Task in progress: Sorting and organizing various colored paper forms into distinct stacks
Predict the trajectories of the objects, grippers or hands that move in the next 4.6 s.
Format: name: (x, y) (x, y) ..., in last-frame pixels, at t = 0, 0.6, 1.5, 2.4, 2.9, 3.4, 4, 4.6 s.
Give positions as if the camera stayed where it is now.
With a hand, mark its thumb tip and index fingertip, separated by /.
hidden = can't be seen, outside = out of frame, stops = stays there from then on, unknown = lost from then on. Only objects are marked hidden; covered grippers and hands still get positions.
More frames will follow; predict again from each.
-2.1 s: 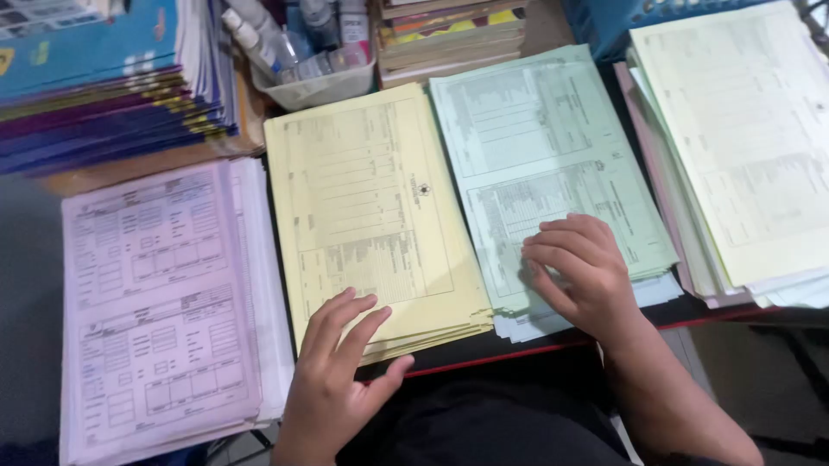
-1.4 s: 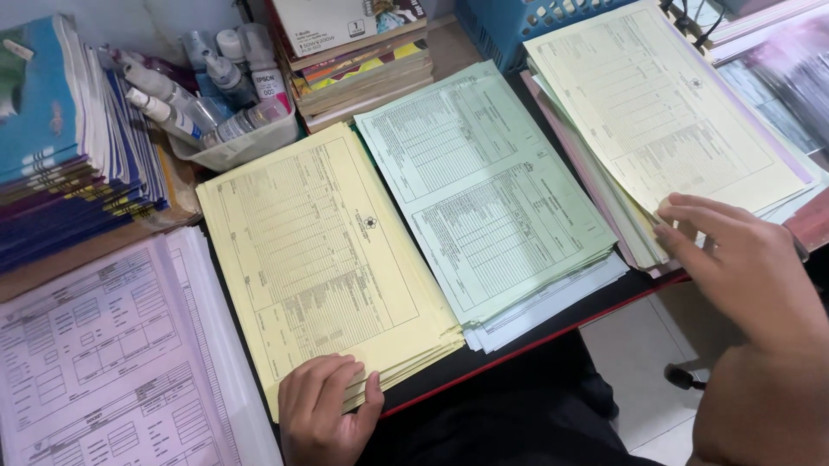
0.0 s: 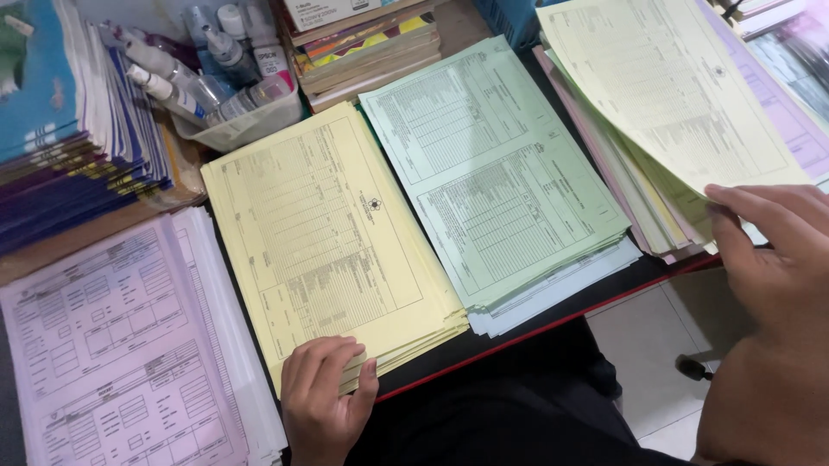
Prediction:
yellow form with black emblem: (667, 93) (678, 95) (682, 96) (590, 134) (391, 240) (307, 245) (322, 242) (318, 234)
left hand: (370, 358)/(363, 353) (372, 358)/(363, 352) (630, 290)/(609, 279) (532, 182)/(559, 156) (315, 322)/(302, 292) (260, 342)/(222, 323) (332, 348)/(273, 325) (348, 347)/(317, 323)
right hand: (720, 195)/(714, 186) (669, 226)/(683, 200) (691, 218)/(695, 219) (710, 252)/(732, 170) unknown

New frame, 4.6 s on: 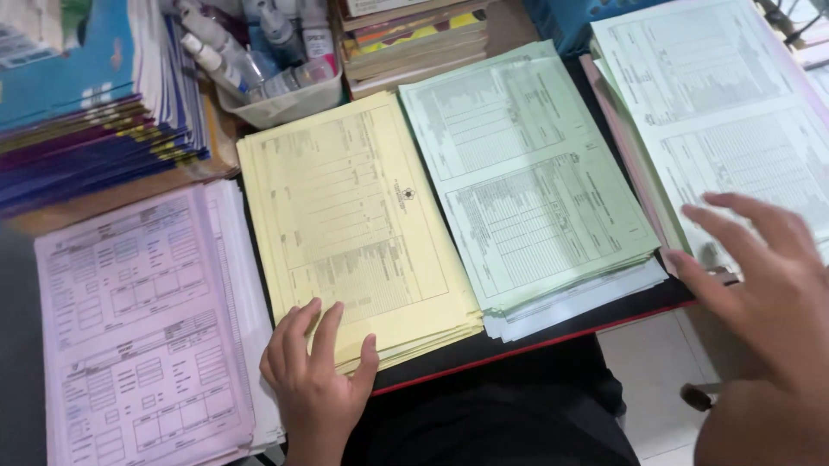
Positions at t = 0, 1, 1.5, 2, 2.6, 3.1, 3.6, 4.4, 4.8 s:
green form with two dense tables: (719, 129) (738, 118) (715, 115) (718, 119) (673, 124) (533, 167) (532, 180) (483, 205) (483, 205)
pink form with wide-column tables: hidden hidden outside outside outside (757, 137) (714, 138) (671, 155) (505, 252)
left hand: (368, 338)/(341, 311) (371, 337)/(341, 309) (372, 336)/(344, 308) (585, 384)/(577, 336) (578, 202)/(612, 216) (475, 265)/(491, 280) (500, 298)/(480, 286) (502, 354)/(497, 301) (448, 348)/(448, 306)
right hand: (666, 268)/(681, 218) (775, 247)/(764, 218) (757, 236)/(733, 207) (778, 231)/(729, 210) (785, 239)/(798, 198) unknown

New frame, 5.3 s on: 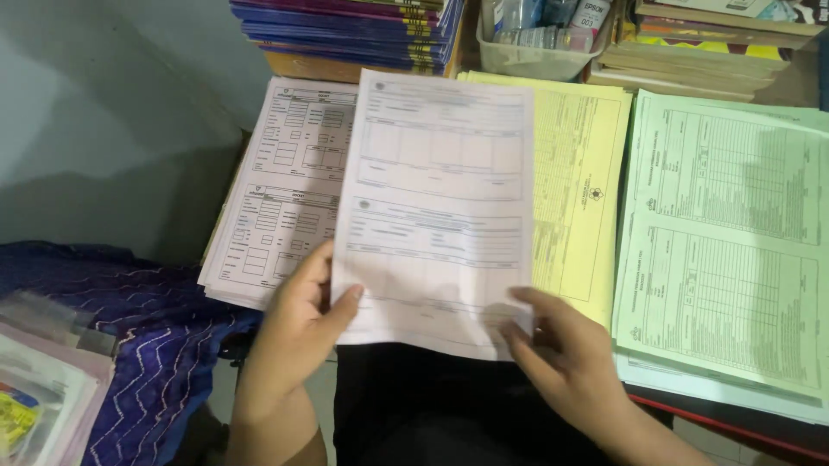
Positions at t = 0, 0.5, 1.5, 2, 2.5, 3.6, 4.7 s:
pink form with wide-column tables: (438, 210) (315, 189) (331, 193) (339, 201) stops
yellow grid form with dark bar: outside outside outside outside (689, 213) (552, 194) (479, 202)
left hand: (363, 289)/(360, 236) (239, 239)/(215, 197) (261, 202)/(213, 164) (322, 247)/(305, 217) (427, 299)/(427, 296) (532, 332)/(575, 303) (416, 307)/(442, 265)
right hand: (509, 337)/(516, 300) (361, 323)/(358, 260) (402, 335)/(398, 281) (649, 386)/(695, 313) (720, 360)/(720, 339) (636, 387)/(669, 411) (659, 319)/(612, 314)

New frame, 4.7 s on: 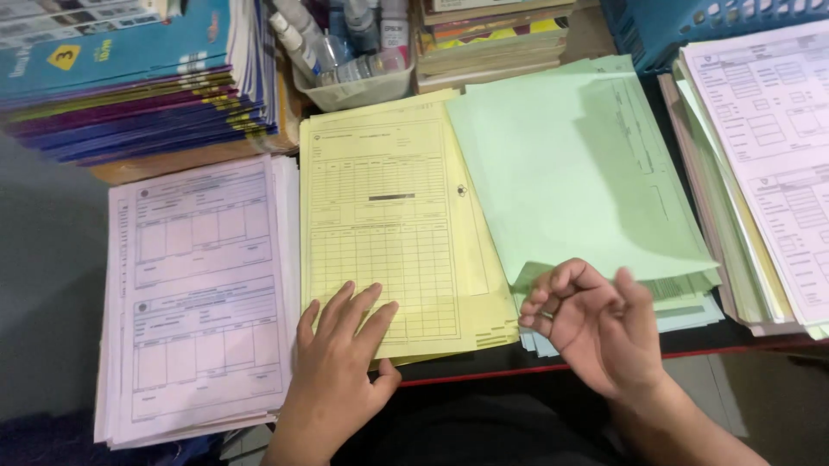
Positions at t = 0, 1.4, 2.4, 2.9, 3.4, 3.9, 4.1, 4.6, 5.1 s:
green form with two chart-like lists: (576, 175) (614, 175) (583, 192) (573, 199) (569, 197) (575, 200) (579, 200) (567, 202) (567, 202)
left hand: (384, 361)/(393, 308) (490, 379)/(477, 314) (538, 346)/(540, 324) (538, 346)/(529, 305) (537, 350)/(529, 309) (532, 346)/(527, 311) (531, 347)/(528, 312) (534, 351)/(534, 316) (534, 354)/(534, 317)
right hand: (605, 277)/(562, 289) (677, 296)/(672, 298) (599, 361)/(621, 419) (629, 238)/(658, 193) (608, 228)/(632, 177) (603, 222)/(623, 172) (603, 232)/(621, 183) (766, 269)/(778, 237) (789, 282)/(815, 263)

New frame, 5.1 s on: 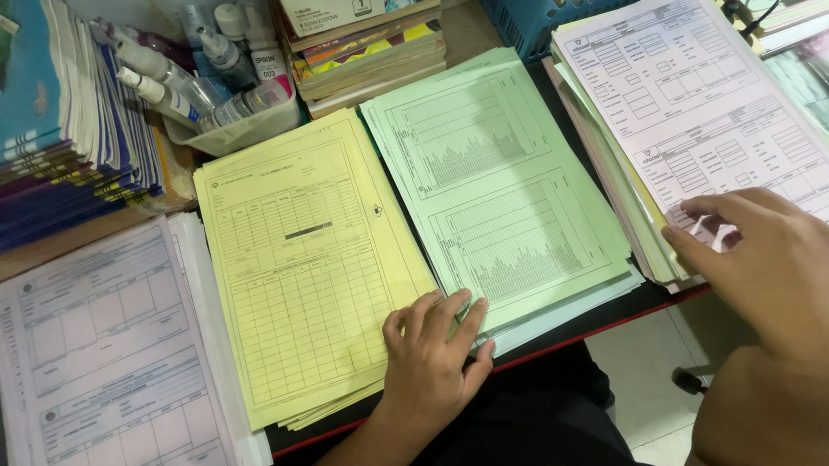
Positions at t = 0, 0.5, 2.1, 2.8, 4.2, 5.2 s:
yellow grid form with dark bar: (307, 269) (307, 269) (307, 269) (307, 269) (307, 269) (327, 235)
pink receipt form with small boxes: (686, 123) (682, 130) (519, 174) (349, 284) (154, 323) (148, 356)
left hand: (490, 341)/(482, 306) (489, 342)/(481, 307) (536, 334)/(483, 268) (343, 357)/(299, 288) (93, 435)/(15, 413) (192, 407)/(107, 363)
right hand: (672, 226)/(686, 207) (684, 227)/(679, 228) (595, 293)/(579, 233) (466, 322)/(451, 277) (284, 366)/(242, 379) (378, 294)/(415, 220)

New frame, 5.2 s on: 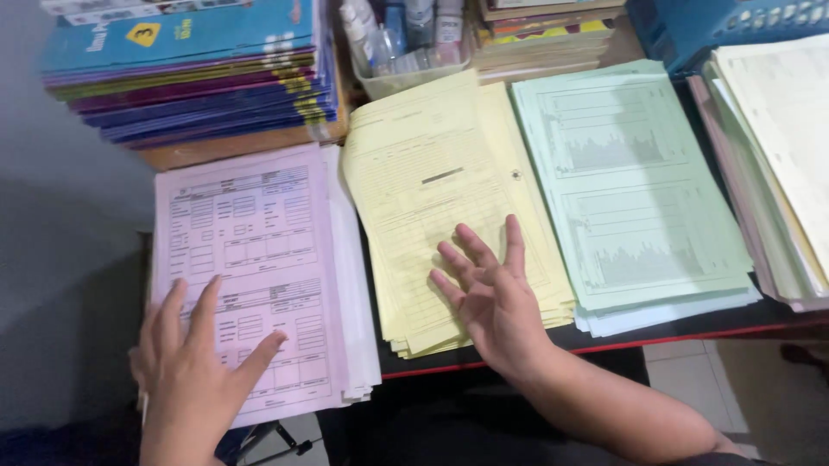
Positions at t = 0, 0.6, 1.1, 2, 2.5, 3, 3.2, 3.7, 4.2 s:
yellow grid form with dark bar: (447, 207) (446, 206) (464, 207) (483, 206) stops
left hand: (279, 341)/(218, 283) (478, 325)/(461, 272) (504, 327)/(478, 279) (485, 309)/(453, 278) (491, 311)/(478, 298) (511, 322)/(484, 301) (498, 320)/(477, 298) (484, 319)/(472, 302) (479, 320)/(470, 302)
right hand: (471, 277)/(514, 215) (506, 257)/(492, 218) (511, 302)/(507, 271) (594, 312)/(590, 250) (605, 292)/(610, 261) (607, 311)/(611, 261) (683, 294)/(694, 268) (825, 281)/outside outside

